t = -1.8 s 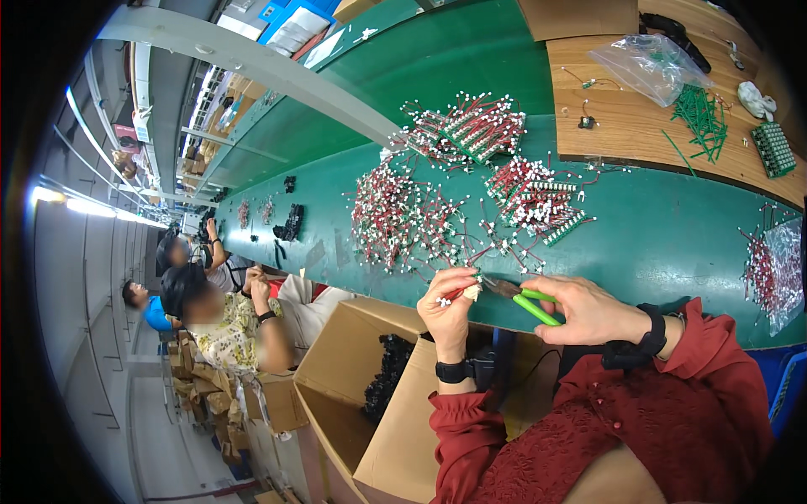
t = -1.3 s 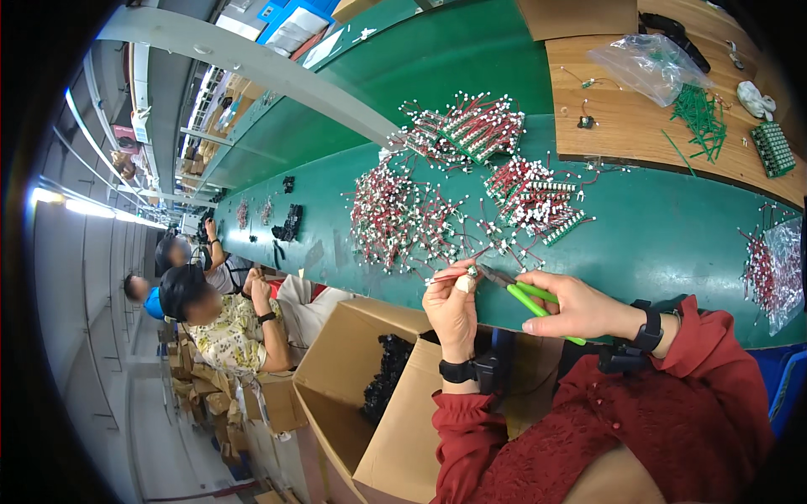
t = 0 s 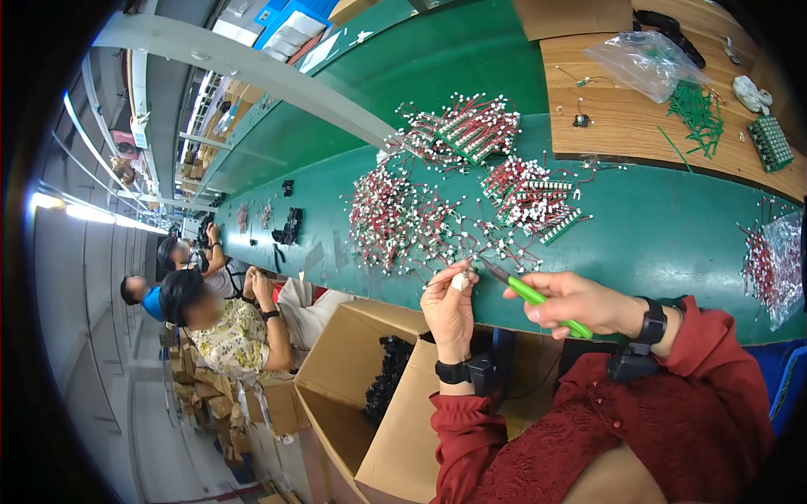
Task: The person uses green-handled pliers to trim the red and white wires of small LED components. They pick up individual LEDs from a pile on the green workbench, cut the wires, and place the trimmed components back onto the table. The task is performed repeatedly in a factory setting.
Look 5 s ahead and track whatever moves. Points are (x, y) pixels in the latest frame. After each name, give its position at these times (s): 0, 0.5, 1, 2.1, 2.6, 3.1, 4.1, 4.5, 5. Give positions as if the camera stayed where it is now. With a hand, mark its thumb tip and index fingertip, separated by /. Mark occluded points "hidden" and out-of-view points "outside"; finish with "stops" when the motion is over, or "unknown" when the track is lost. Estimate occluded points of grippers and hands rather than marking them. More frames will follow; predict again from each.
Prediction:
green-handled pliers: (520, 286) (582, 284) (614, 261) (637, 221) (629, 238) (574, 290) (556, 297) (540, 266) (528, 296)
LED board strip with red wires: (560, 226) (560, 226) (560, 226) (538, 242) (532, 253) (507, 282) (489, 295) (469, 285) (471, 292)
left hand: (462, 277)/(455, 262) (530, 292)/(539, 267) (474, 252)/(476, 234) (529, 255)/(544, 224) (538, 266)/(523, 237) (520, 293)/(513, 283) (508, 295)/(505, 284) (483, 285)/(479, 274) (485, 291)/(481, 282)
right hand: (528, 311)/(511, 304) (604, 300)/(573, 300) (637, 276)/(600, 277) (669, 228)/(614, 230) (645, 277)/(607, 242) (591, 338)/(573, 282) (582, 333)/(558, 292) (551, 301)/(536, 281) (547, 332)/(534, 297)

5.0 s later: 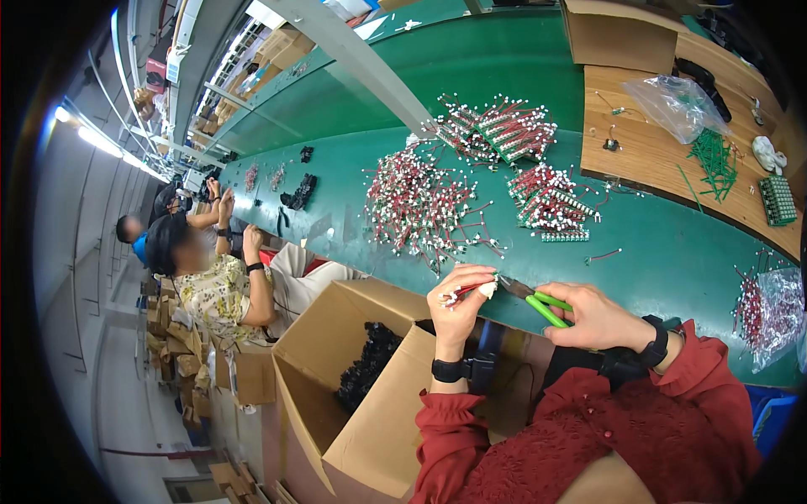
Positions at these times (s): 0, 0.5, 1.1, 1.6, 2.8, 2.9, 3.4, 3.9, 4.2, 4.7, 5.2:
green-handled pliers: (533, 297) (527, 293) (532, 274) (530, 293) (534, 290) (533, 291) (534, 280) (529, 288) (532, 291) (532, 278) (529, 288)
LED board strip with red wires: (477, 286) (468, 281) (464, 276) (473, 279) (473, 270) (476, 273) (469, 268) (477, 270) (477, 269) (478, 262) (478, 270)
left hand: (491, 287)/(489, 277) (486, 281)/(479, 271) (473, 279)/(467, 272) (489, 279)/(484, 271) (487, 274)/(481, 267) (490, 275)/(485, 268) (477, 273)/(470, 263) (489, 275)/(484, 264) (485, 275)/(482, 265) (481, 270)/(480, 260) (486, 274)/(484, 268)
right hand: (547, 334)/(538, 300) (535, 332)/(526, 297) (545, 300)/(518, 297) (539, 330)/(531, 295) (545, 329)/(535, 295) (545, 328)/(535, 294) (544, 304)/(524, 299) (537, 326)/(533, 290) (542, 319)/(526, 305) (535, 313)/(532, 287) (540, 325)/(535, 289)

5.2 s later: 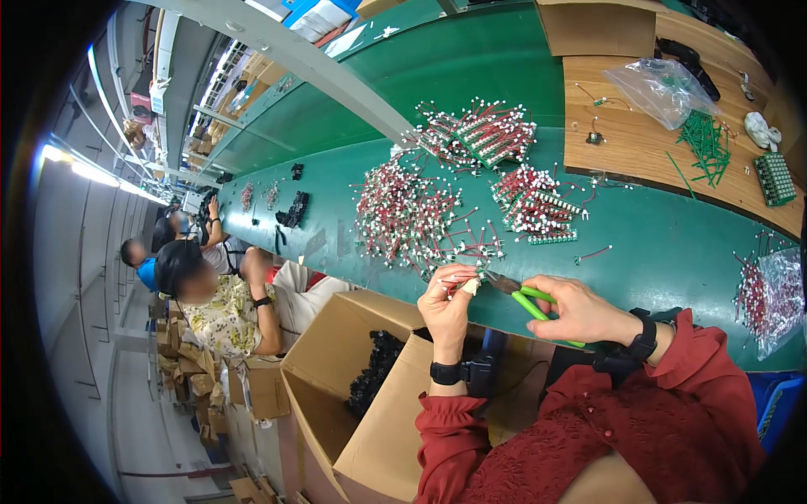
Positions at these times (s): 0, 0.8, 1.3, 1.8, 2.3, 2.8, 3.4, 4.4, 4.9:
green-handled pliers: (520, 292) (521, 277) (519, 298) (521, 298) (522, 281) (520, 299) (524, 302) (568, 302) (652, 249)
left hand: (476, 282)/(473, 276) (465, 282)/(463, 275) (473, 279)/(470, 271) (473, 291)/(476, 279) (461, 281)/(458, 273) (478, 288)/(474, 279) (481, 289)/(476, 285) (485, 285)/(483, 259) (480, 250)/(477, 238)
right hand: (532, 330)/(526, 293) (529, 299)/(512, 298) (526, 333)/(524, 301) (531, 334)/(526, 305) (531, 303)/(516, 304) (529, 333)/(523, 303) (535, 333)/(528, 312) (589, 296)/(559, 319) (677, 256)/(632, 258)

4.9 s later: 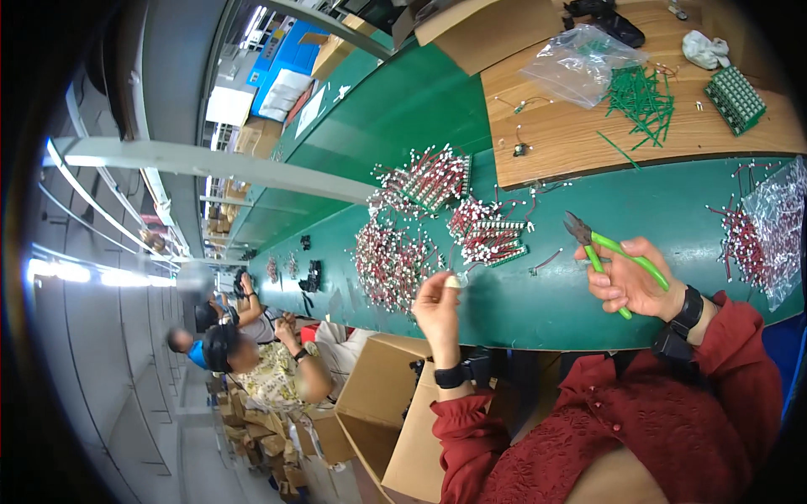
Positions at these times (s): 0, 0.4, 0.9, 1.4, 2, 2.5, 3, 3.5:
green-handled pliers: (595, 243) (589, 247) (581, 262) (578, 265) (517, 265) (510, 307) (503, 316) (506, 312)
LED board strip with red wires: (503, 256) (500, 253) (496, 291) (472, 285) (447, 316) (449, 320) (446, 327) (442, 328)
left hand: (451, 284)/(446, 274) (488, 262)/(479, 264) (480, 302)/(479, 285) (464, 292)/(444, 268) (454, 323)/(449, 296) (468, 315)/(454, 302) (470, 314)/(463, 306) (468, 318)/(460, 311)
right hand: (622, 243)/(579, 257) (611, 252)/(575, 264) (600, 276)/(568, 274) (613, 275)/(562, 275) (537, 274)/(514, 283) (531, 340)/(514, 304) (528, 346)/(509, 307) (531, 339)/(510, 309)

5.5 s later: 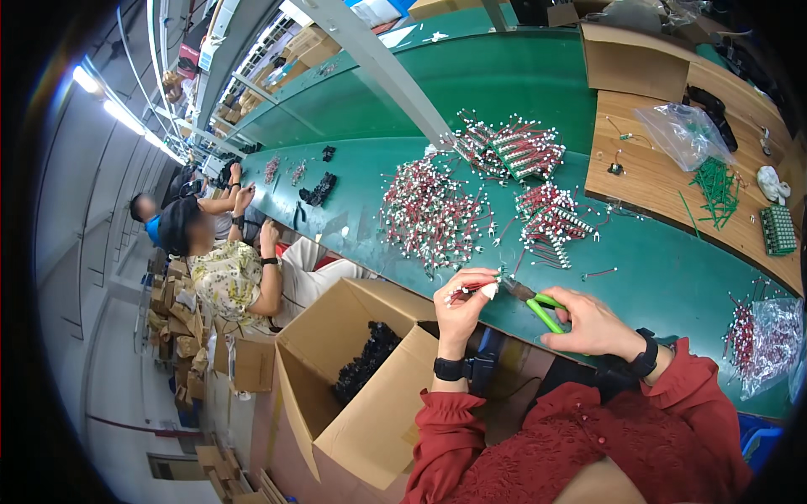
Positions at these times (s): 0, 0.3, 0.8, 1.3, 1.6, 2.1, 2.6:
green-handled pliers: (535, 300) (531, 303) (535, 277) (529, 297) (523, 300) (527, 294) (530, 300)
LED board strip with red wires: (478, 289) (475, 291) (466, 283) (473, 280) stops
left hand: (492, 288)/(491, 280) (493, 291)/(492, 284) (480, 285)/(476, 277) (489, 283)/(486, 275) (481, 281)/(477, 275) stops
right hand: (547, 341)/(545, 304) (547, 342)/(542, 306) (548, 306)/(527, 305) (537, 335)/(533, 305) (544, 323)/(520, 320) (531, 329)/(528, 296) (544, 321)/(525, 318)

